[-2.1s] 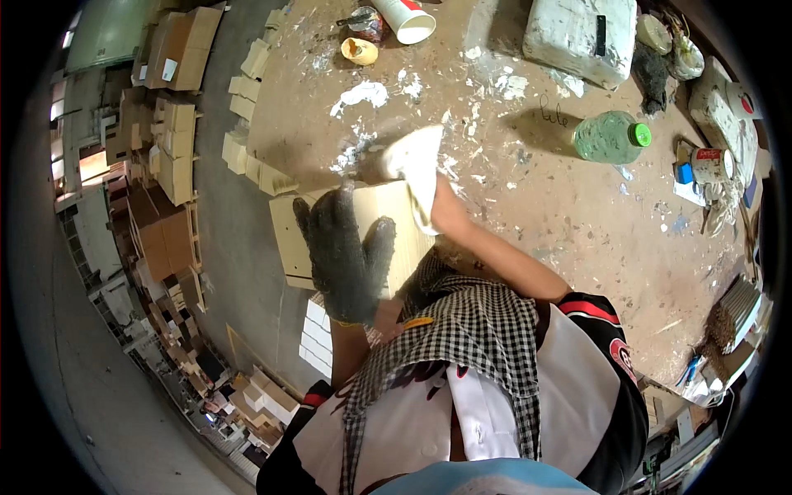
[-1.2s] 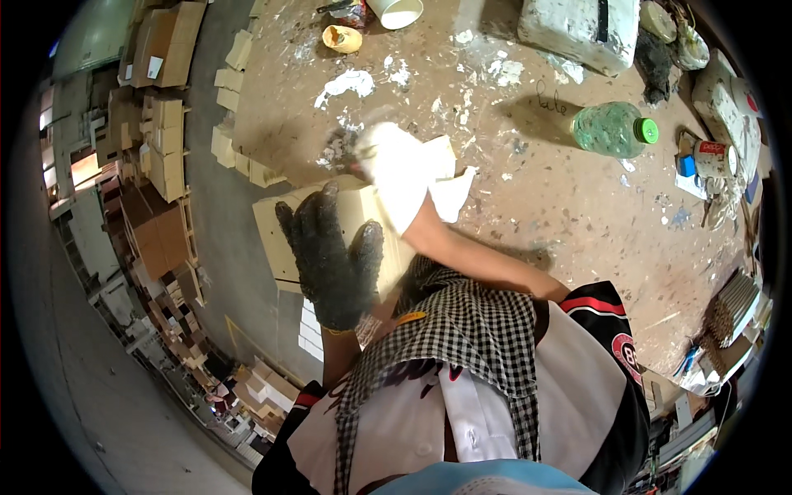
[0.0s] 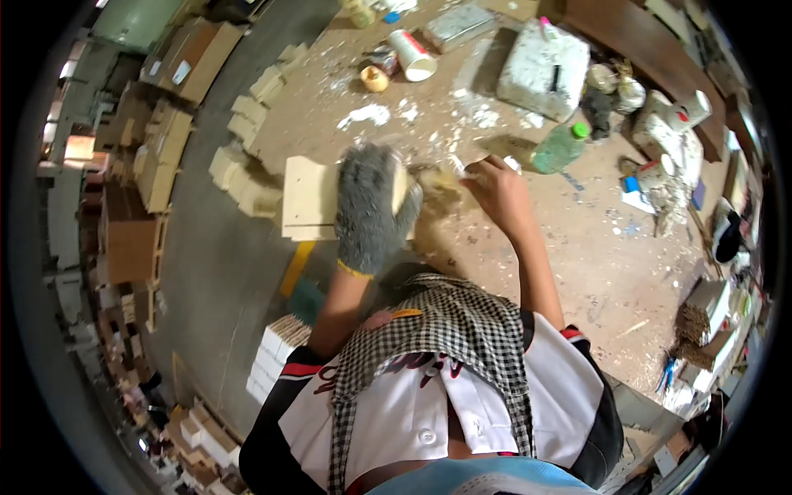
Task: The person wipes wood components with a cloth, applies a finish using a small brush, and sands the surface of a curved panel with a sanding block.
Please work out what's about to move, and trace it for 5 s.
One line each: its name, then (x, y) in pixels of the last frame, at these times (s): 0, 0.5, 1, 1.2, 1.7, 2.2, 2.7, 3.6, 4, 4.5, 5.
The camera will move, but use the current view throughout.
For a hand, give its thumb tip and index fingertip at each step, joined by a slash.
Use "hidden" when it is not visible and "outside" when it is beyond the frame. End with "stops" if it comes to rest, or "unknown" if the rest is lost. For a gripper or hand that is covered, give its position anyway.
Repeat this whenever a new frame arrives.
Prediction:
white cloth: (458, 170) (596, 125) (576, 128) (586, 124) (615, 223) (516, 166) (516, 253) (400, 216) (397, 222) (408, 228) (397, 217)
green plastic bottle: (559, 147) (559, 147) (552, 154) (561, 153) (659, 218) (502, 195) (513, 188) stops
thick stack of curved wooden panels: (332, 198) (322, 206) (342, 204) (344, 197) (341, 199) (342, 202) (347, 195) (338, 188) (338, 188) (339, 176) (345, 175)
left hand: (417, 191)/(390, 152) (436, 255)/(449, 217) (384, 163)/(367, 138) (396, 161)/(380, 134) (392, 164)/(375, 136) (388, 164)/(376, 134) (370, 178)/(372, 139) (359, 164)/(352, 140) (357, 164)/(357, 137) (347, 142)/(361, 125) (362, 143)/(358, 114)
right hand: (467, 184)/(472, 170) (587, 128)/(609, 117) (571, 130)/(577, 116) (583, 133)/(595, 117) (630, 203)/(628, 193) (514, 175)/(521, 156) (520, 249)/(547, 245) (397, 230)/(401, 215) (393, 238)/(400, 227) (395, 232)/(407, 229) (386, 224)/(405, 219)

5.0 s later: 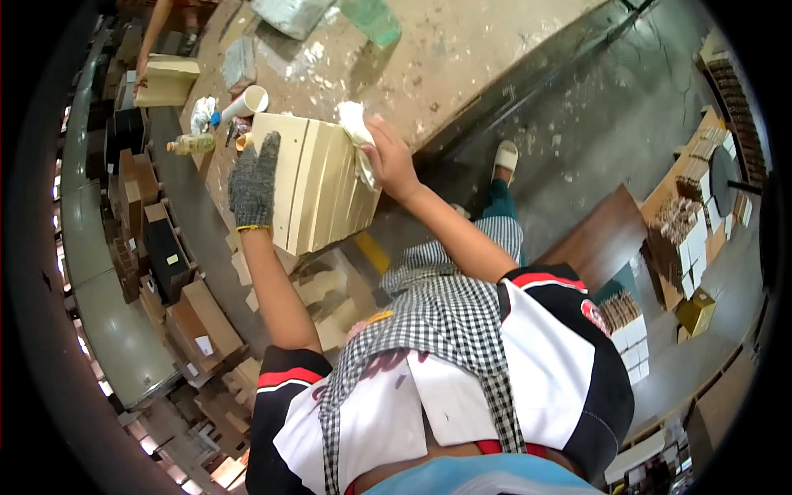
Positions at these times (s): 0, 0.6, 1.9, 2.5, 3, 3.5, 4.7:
white cloth: (358, 134) (369, 269) (320, 188) (339, 196) (316, 185) (289, 216) (287, 163)
thick stack of curved wooden panels: (302, 179) (250, 222) (303, 147) (302, 153) (299, 153) (304, 167) (294, 177)
left hand: (273, 145)/(256, 149) (316, 273)/(321, 248) (347, 206)/(325, 206) (340, 214)/(315, 230) (331, 202)/(305, 216) (283, 239)/(273, 243) (283, 197)/(266, 191)
right hand: (362, 148)/(364, 127) (311, 295)/(313, 278) (252, 158)/(271, 124) (249, 163)/(274, 126) (248, 157)/(277, 126) (253, 157)/(280, 136) (254, 161)/(279, 145)

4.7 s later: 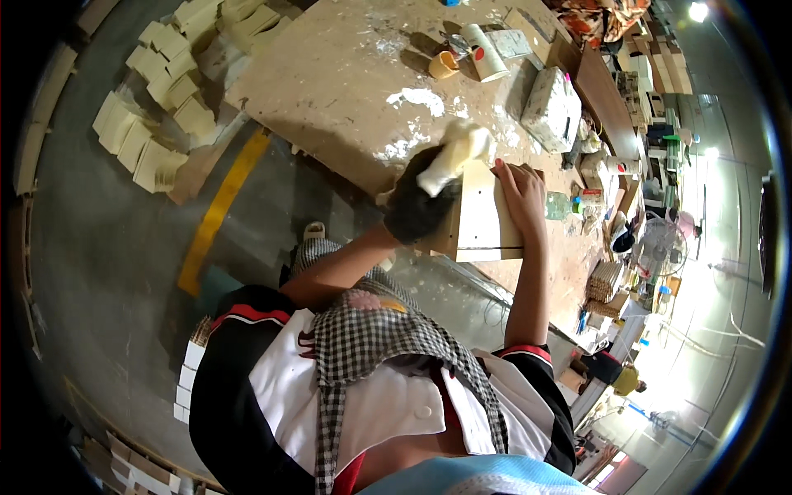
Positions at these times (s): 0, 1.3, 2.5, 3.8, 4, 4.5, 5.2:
white cloth: (455, 152) (460, 100) stops
green plastic bottle: (561, 207) (553, 216) (580, 268) stops
thick stack of curved wooden panels: (483, 210) (489, 218) (482, 214) (458, 260) (475, 269) (552, 251) (562, 160)
left hand: (446, 176)/(447, 147) (450, 181)/(420, 147) (430, 179)/(423, 168) (414, 255)/(403, 236) (427, 283)/(409, 243) (564, 259)/(553, 194) (509, 150)/(508, 128)
right hand: (502, 163)/(498, 176) (564, 213)/(573, 211) (518, 199)/(491, 176) (501, 256)/(487, 222) (530, 240)/(491, 223) (557, 236)/(539, 226) (579, 174)/(570, 159)

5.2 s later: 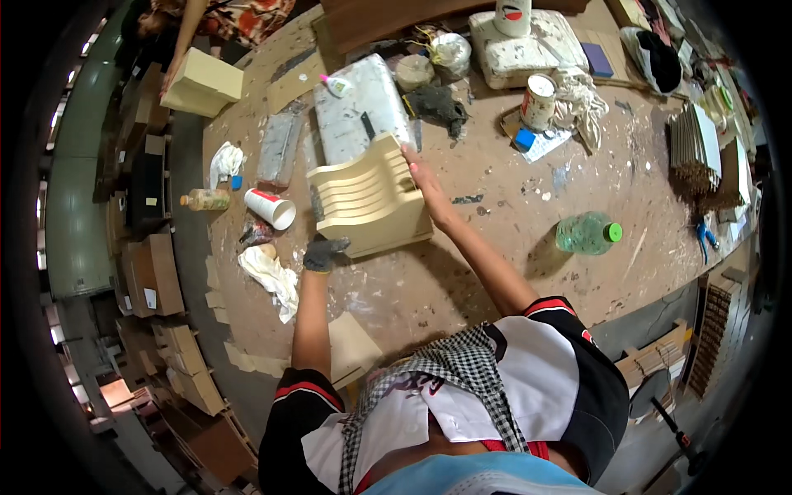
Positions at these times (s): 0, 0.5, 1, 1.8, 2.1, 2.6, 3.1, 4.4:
thinner stack of curved wooden panels: (349, 346) (349, 346) (349, 346) (349, 346) (349, 346) (349, 318) (347, 313) (383, 306)
small metal scraper blade: (467, 199) (457, 203) (425, 128) (372, 126) stops
left hand: (345, 237)/(338, 208) (353, 251)/(353, 239) (344, 221)/(326, 194) (302, 228)/(299, 209) (262, 336)/(255, 321) (315, 342)/(313, 330) (320, 341)/(322, 328) (362, 345)/(320, 312)
right hand: (417, 164)/(407, 149) (471, 211)/(471, 199) (438, 138)/(438, 129) (469, 162)/(445, 155) (450, 261)/(441, 257) (339, 324)/(355, 290) (338, 331)/(339, 288) (409, 263)/(384, 277)

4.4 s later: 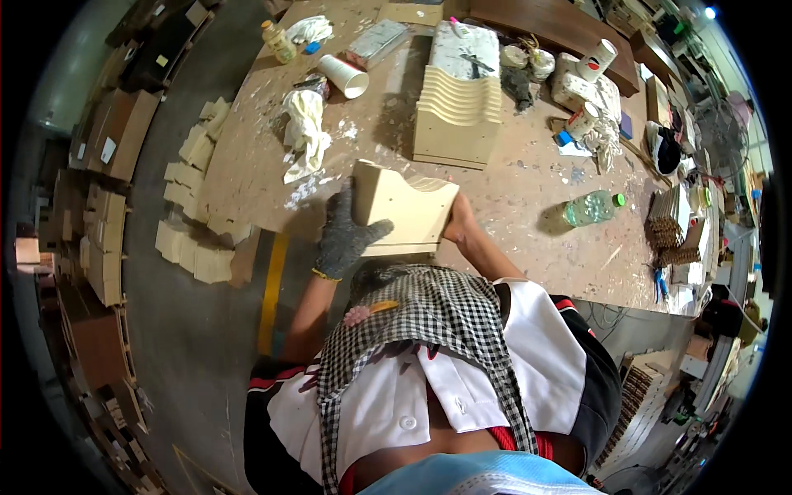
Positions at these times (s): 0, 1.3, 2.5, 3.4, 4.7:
white cloth: (304, 131) (304, 131) (304, 131) (301, 130) (445, 158)
thick stack of curved wooden panels: (458, 116) (458, 116) (458, 100) stops
thinner stack of curved wooden panels: (403, 210) (453, 176) (451, 173) (464, 170) (464, 170)
left hand: (388, 227)/(348, 182) (429, 189)/(419, 161) (404, 118)/(408, 113) (295, 148)/(292, 140) (425, 197)/(410, 176)
right hand: (452, 175)/(417, 182) (508, 166)/(496, 158) (514, 117)/(497, 121) (524, 152)/(525, 140) (391, 140)/(397, 124)

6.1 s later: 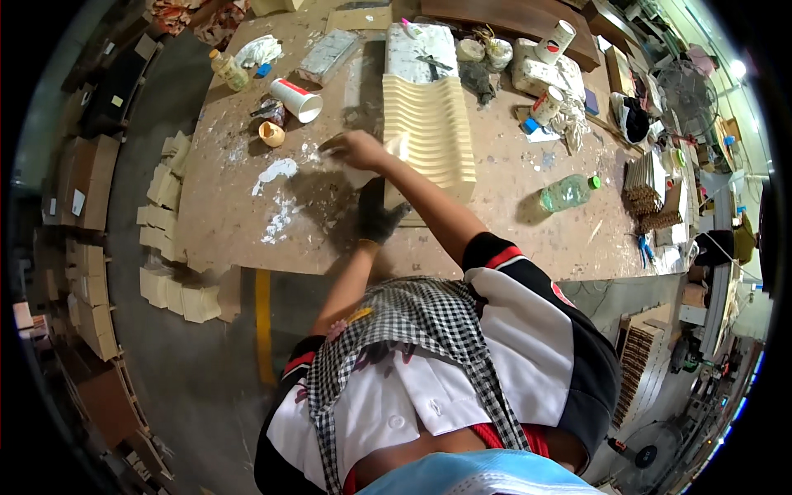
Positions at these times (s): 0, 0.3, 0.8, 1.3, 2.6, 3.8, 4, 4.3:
white cloth: (396, 150) (393, 130) (471, 125) (478, 131) stops
right hand: (337, 155)/(325, 143) (404, 124)/(398, 106) (481, 100)/(486, 102) (428, 72)/(433, 67) (400, 138)/(398, 140) (397, 156)/(394, 158) (404, 158)/(402, 161) (412, 162)/(410, 163)

